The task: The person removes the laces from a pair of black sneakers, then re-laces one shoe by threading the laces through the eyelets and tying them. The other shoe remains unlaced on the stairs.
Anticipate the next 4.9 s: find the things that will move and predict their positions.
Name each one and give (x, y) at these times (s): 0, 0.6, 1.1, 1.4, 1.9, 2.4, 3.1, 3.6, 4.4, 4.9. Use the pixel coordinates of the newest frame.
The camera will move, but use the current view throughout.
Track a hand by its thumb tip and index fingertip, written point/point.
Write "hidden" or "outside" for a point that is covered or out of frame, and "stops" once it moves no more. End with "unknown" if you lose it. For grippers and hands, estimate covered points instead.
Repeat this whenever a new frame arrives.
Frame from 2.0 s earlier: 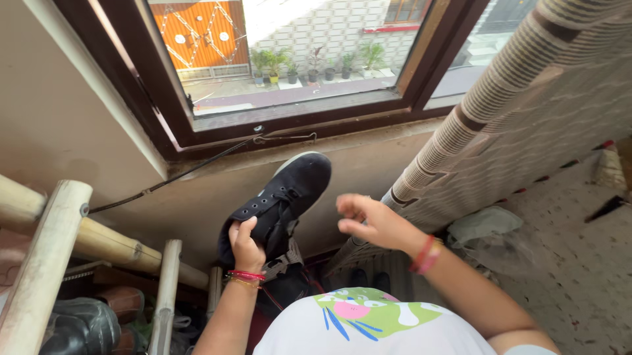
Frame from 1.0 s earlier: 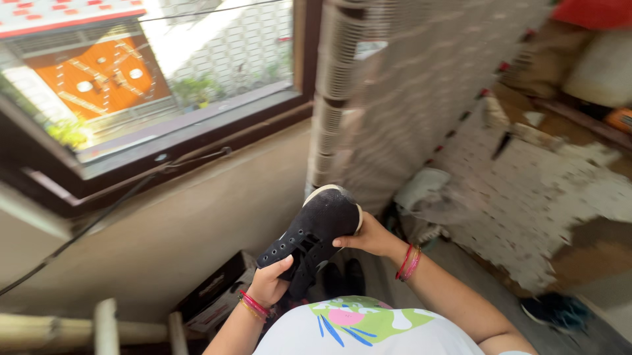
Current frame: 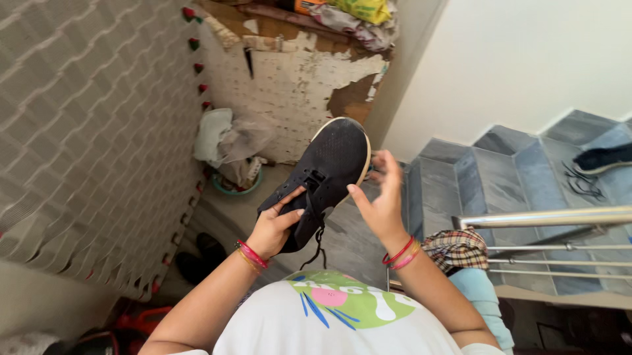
black sneaker with white sole: (316, 182) (338, 167) (385, 166) (434, 166) (480, 169) (494, 166) (490, 104) (515, 92) (573, 94) (576, 94)
black shoelace: (316, 202) (338, 193) (375, 185) (438, 181) (499, 185) (517, 178) (518, 93) (537, 86) (600, 91) (602, 101)
left hand: (299, 214)/(304, 191) (335, 205)/(335, 180) (367, 201)/(372, 173) (413, 201)/(419, 170) (466, 205)/(468, 178) (478, 199)/(477, 176) (469, 128)/(474, 114) (501, 118)/(507, 99) (561, 122)/(567, 106) (560, 116)/(569, 98)
right hand: (352, 186)/(384, 155) (344, 197)/(348, 195) (369, 214)/(376, 204) (453, 184)/(463, 176) (519, 171)/(525, 172) (537, 176)/(545, 178) (533, 99)/(538, 93) (552, 83)/(561, 76) (610, 95)/(631, 80) outside

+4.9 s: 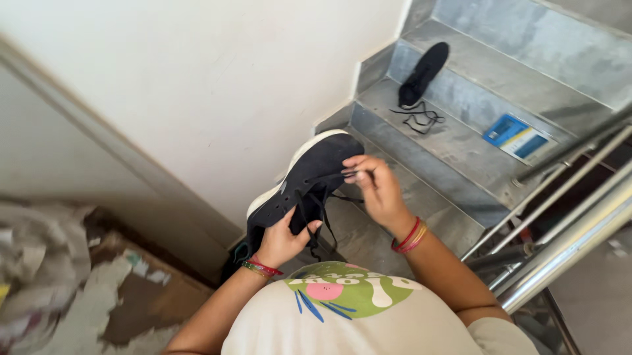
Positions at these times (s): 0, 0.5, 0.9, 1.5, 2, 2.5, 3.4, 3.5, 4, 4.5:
black sneaker with white sole: (304, 189) (298, 193) (306, 200) (331, 198) (350, 176) (352, 160) (374, 165) (378, 167) (401, 212) (449, 293)
black shoelace: (328, 193) (316, 216) (327, 223) (362, 227) (390, 224) (356, 185) (378, 193) (381, 197) (406, 258) (437, 319)
left hand: (320, 222)/(304, 194) (316, 228)/(308, 205) (322, 238)/(317, 215) (344, 236)/(337, 210) (351, 216)/(345, 192) (353, 197)/(358, 177) (364, 195)/(372, 178) (368, 198)/(375, 180) (378, 236)/(391, 218) (410, 300)/(436, 286)
right hand: (359, 172)/(356, 168) (334, 208)/(340, 181) (335, 201)/(335, 194) (387, 204)/(391, 201) (443, 195)/(450, 189) (367, 172)/(380, 165) (420, 170)/(421, 168) (427, 173)/(426, 172) (481, 246)/(478, 246) outside

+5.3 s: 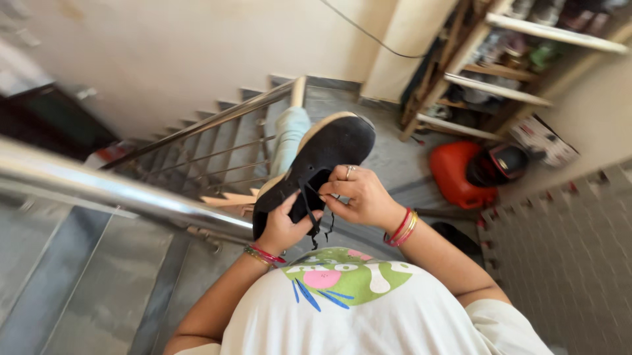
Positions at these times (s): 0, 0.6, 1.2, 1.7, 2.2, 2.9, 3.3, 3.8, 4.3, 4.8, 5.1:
black sneaker with white sole: (312, 172) (342, 180) (388, 184) (435, 186) (453, 175) (395, 95) (388, 91) (419, 73) (439, 52) (412, 38) (390, 43)
black shoelace: (316, 207) (339, 195) (401, 215) (454, 219) (467, 200) (407, 126) (402, 113) (437, 94) (471, 93) (435, 81) (408, 58)
left hand: (319, 214)/(308, 186) (340, 223)/(337, 188) (345, 174)/(376, 180) (416, 185)/(430, 182) (437, 181)/(444, 178) (373, 97)/(386, 94) (373, 98)/(384, 95) (402, 79)/(409, 76) (420, 57)/(426, 49) (390, 43)/(398, 38) (378, 50)/(381, 42)
right hand: (328, 198)/(324, 194) (345, 202)/(345, 192) (414, 236)/(427, 236) (461, 212)/(470, 204) (475, 197)/(479, 195) (439, 146)/(443, 131) (401, 98)/(402, 96) (454, 107)/(455, 108) (509, 126)/(511, 125) (480, 113)/(477, 107) (424, 61)/(420, 56)

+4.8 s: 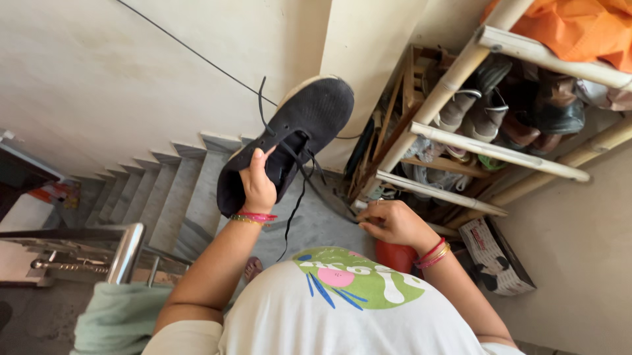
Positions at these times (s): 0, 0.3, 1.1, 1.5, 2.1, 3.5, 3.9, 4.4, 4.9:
black sneaker with white sole: (286, 144) (263, 147) (215, 121) (232, 99) (268, 80) (278, 66) (308, 76) (411, 128) (461, 177)
black shoelace: (316, 187) (278, 166) (234, 147) (256, 129) (293, 107) (272, 93) (313, 105) (410, 177) (456, 215)
left hand: (257, 151)/(274, 141) (248, 156)/(257, 144) (199, 135)/(206, 120) (216, 110)/(224, 98) (251, 92)/(258, 86) (251, 64)/(266, 62) (277, 69)/(292, 66) (383, 117)/(399, 119) (437, 165)/(452, 164)
right hand: (361, 226)/(359, 219) (293, 171)/(293, 163) (244, 151)/(248, 155) (269, 137)/(275, 141) (308, 115)/(312, 119) (287, 85)/(293, 86) (333, 107)/(337, 109) (442, 184)/(449, 181) (475, 211)/(482, 216)

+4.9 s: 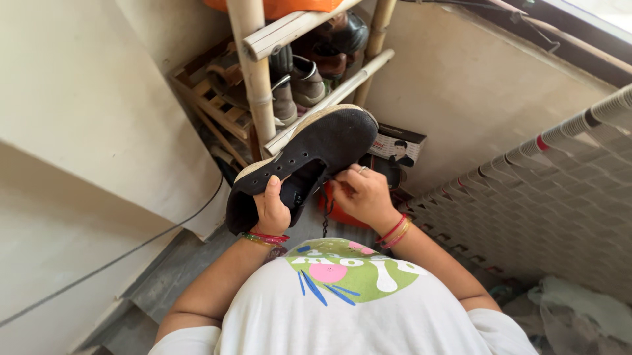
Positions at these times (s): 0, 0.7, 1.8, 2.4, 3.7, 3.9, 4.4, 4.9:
black sneaker with white sole: (299, 166) (306, 137) (424, 182) (547, 228) outside outside outside outside
black shoelace: (327, 202) (347, 174) (442, 245) (533, 320) hidden hidden hidden hidden
left hand: (274, 180)/(282, 163) (273, 147)/(288, 136) (395, 172)/(412, 171) (511, 213)/(530, 220) outside outside outside outside
right hand: (334, 183)/(342, 183) (366, 178)/(370, 180) (454, 245)/(456, 249) (544, 341)/(544, 351) outside outside outside outside

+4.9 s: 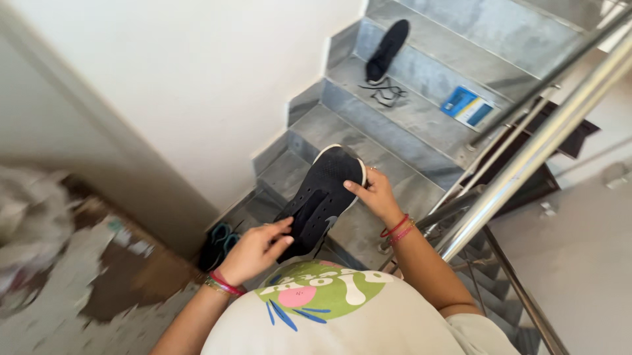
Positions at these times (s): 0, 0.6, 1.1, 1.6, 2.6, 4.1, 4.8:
black sneaker with white sole: (318, 201) (372, 202) (363, 166) (380, 154) (410, 109) (421, 64) (421, 64)
black shoelace: hidden hidden (382, 204) (362, 223) (394, 190) (396, 178) (420, 153)
left hand: (290, 241)/(292, 218) (350, 230)/(348, 181) (357, 188)/(346, 154) (365, 186)/(360, 155) (374, 161)/(367, 150) (396, 190)/(401, 190) (393, 125)/(397, 122)
right hand: (347, 184)/(346, 173) (383, 197)/(390, 188) (366, 206)/(383, 191) (389, 187)/(397, 173) (415, 150)/(418, 148) (409, 159)/(406, 156) (464, 177)/(466, 175)

